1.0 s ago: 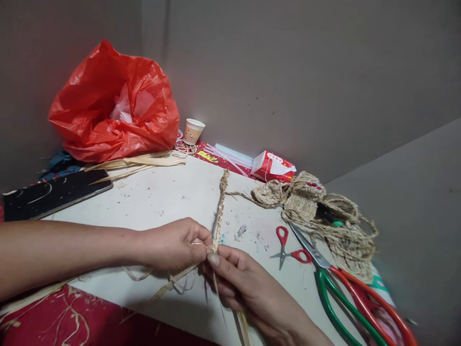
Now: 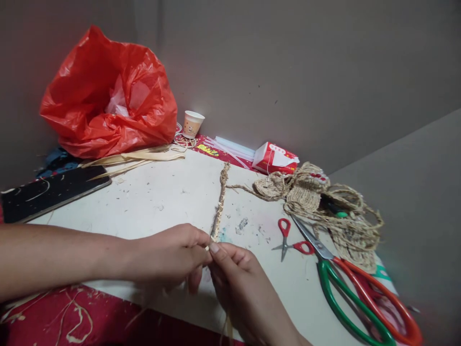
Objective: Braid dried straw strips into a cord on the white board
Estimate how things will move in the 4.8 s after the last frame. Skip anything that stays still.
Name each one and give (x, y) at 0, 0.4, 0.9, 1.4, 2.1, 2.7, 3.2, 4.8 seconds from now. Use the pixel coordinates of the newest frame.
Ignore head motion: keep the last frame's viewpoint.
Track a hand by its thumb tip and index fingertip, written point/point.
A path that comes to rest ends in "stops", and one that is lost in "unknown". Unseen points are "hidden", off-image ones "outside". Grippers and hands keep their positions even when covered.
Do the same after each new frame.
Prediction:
left hand: (214, 256)/(212, 274) (215, 266)/(217, 274) (206, 240)/(214, 240) (204, 247)/(210, 268) (209, 250)/(197, 258) (217, 255)/(206, 265) (214, 253)/(202, 258) (171, 159)/(168, 160)

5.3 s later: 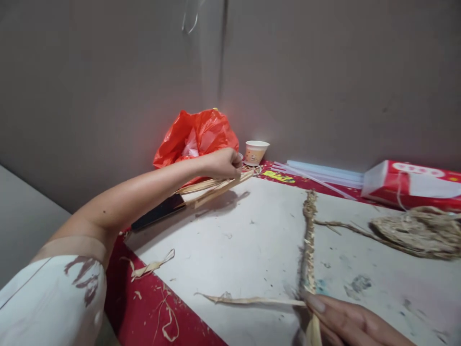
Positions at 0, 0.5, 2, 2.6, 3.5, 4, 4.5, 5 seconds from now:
braided straw cord: hidden (315, 258) (315, 250) (314, 246) (313, 245) (309, 241) (310, 243) (312, 213)
wide dried straw strip: (220, 189) (223, 233) (273, 304) (287, 314) (289, 311) (280, 304) (285, 313) (295, 276)
left hand: (237, 174)/(235, 178) (238, 221)/(241, 214) (285, 283)/(279, 279) (301, 294)/(299, 294) (322, 300)/(300, 292) (303, 292)/(292, 284) (299, 293)/(290, 289) (316, 247)/(303, 252)

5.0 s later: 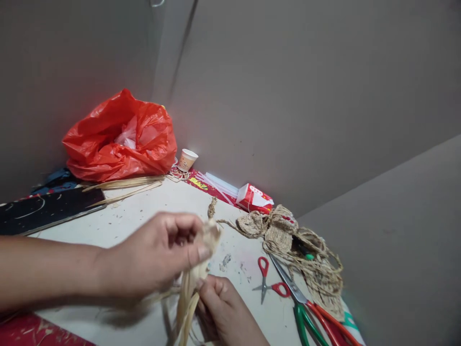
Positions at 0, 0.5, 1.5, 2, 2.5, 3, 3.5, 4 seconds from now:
braided straw cord: (212, 217) (208, 247) (211, 248) (210, 246) (207, 246) (206, 249) stops
wide dried straw strip: (194, 274) (147, 139) (122, 205) stops
narrow dried straw strip: hidden (170, 315) (190, 285) (157, 317) (118, 315) (140, 310) (158, 328) hidden
left hand: (211, 250)/(203, 254) (173, 125)/(163, 147) (200, 235)/(193, 233) (206, 280)/(195, 277) (202, 278)/(196, 273) (199, 281)/(195, 276) (192, 280)/(193, 287) (190, 285)/(196, 289)
right hand: (193, 274)/(208, 310) (193, 275)/(208, 308) (196, 275)/(202, 305) (201, 274)/(209, 307) (199, 275)/(204, 309) (199, 284)/(199, 308) (193, 284)/(204, 313) unknown

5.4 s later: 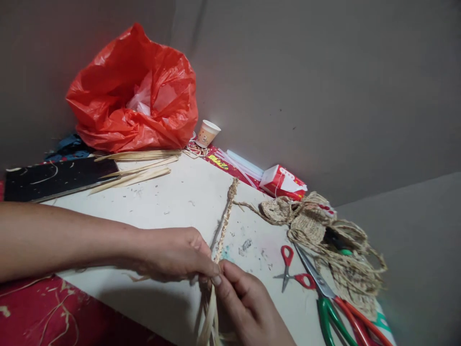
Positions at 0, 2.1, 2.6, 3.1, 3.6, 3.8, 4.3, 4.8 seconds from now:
braided straw cord: (223, 233) hidden (226, 221) (245, 244) (221, 240) (221, 240) (215, 246) (211, 243)

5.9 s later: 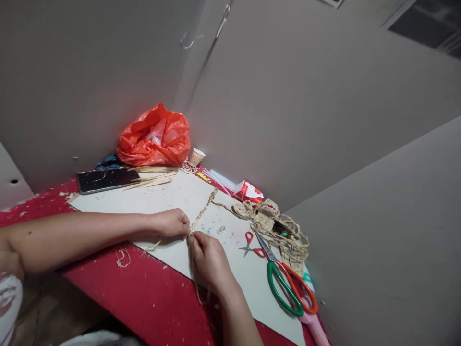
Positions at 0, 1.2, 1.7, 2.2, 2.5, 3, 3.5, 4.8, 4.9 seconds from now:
braided straw cord: (200, 215) (203, 209) (207, 209) (206, 211) stops
left hand: (188, 234)/(186, 239) (202, 228)/(189, 235) (200, 228)/(193, 235) (186, 244)/(186, 245) (170, 271)/(171, 270) (200, 230)/(197, 239) stops
right hand: (193, 238)/(192, 249) (200, 219)/(194, 230) (199, 222)/(204, 241) (198, 224)/(200, 245) (195, 228)/(191, 241) (198, 225)/(197, 240) (197, 233)/(196, 248) (208, 248)/(204, 260) (221, 226)/(216, 230)

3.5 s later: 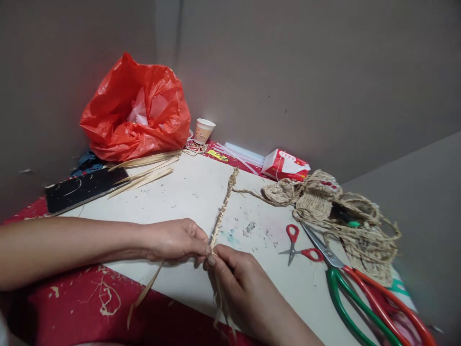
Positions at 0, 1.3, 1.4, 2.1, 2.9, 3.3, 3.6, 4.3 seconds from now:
right hand: (207, 254)/(209, 275) (225, 293)/(221, 305) (245, 249)/(237, 247) (207, 249)/(220, 279) (208, 251)/(211, 276) (209, 251)/(210, 275) (208, 258)/(207, 277) (195, 275)/(198, 293)

